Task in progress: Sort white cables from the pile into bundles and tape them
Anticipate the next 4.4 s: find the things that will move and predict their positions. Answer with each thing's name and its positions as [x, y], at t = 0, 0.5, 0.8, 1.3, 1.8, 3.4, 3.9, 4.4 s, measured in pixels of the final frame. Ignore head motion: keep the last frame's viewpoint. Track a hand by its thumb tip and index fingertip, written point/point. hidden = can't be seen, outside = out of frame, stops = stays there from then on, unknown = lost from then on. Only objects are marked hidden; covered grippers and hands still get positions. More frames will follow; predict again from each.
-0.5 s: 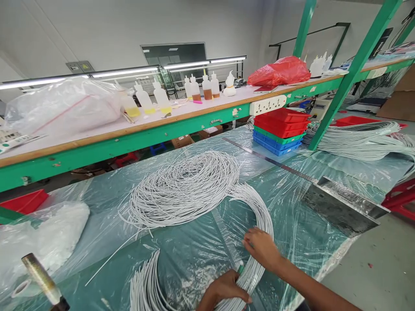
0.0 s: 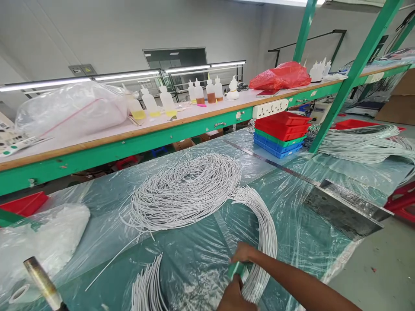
bundle of white cables: [255, 282] [249, 283] [250, 282] [253, 285] [255, 288] [256, 292] [250, 289] [256, 286]
green tape roll: hidden hidden hidden [243, 277] [230, 260] hidden hidden outside

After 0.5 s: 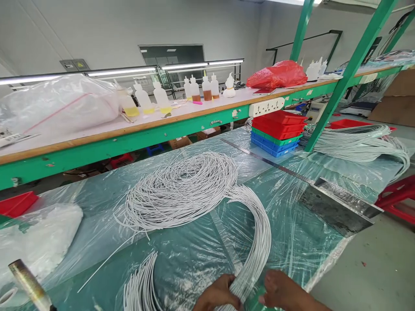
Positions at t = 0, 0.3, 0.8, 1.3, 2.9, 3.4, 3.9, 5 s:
bundle of white cables: [244, 282] [246, 281] [248, 283] [250, 286] [251, 290] [245, 288] [251, 284] [220, 236]
green tape roll: hidden hidden [238, 276] [226, 259] hidden hidden outside [273, 247]
right hand: [262, 304]/[275, 297] [270, 304]/[269, 296] [225, 249]/[226, 249] [220, 247]/[229, 248] unknown

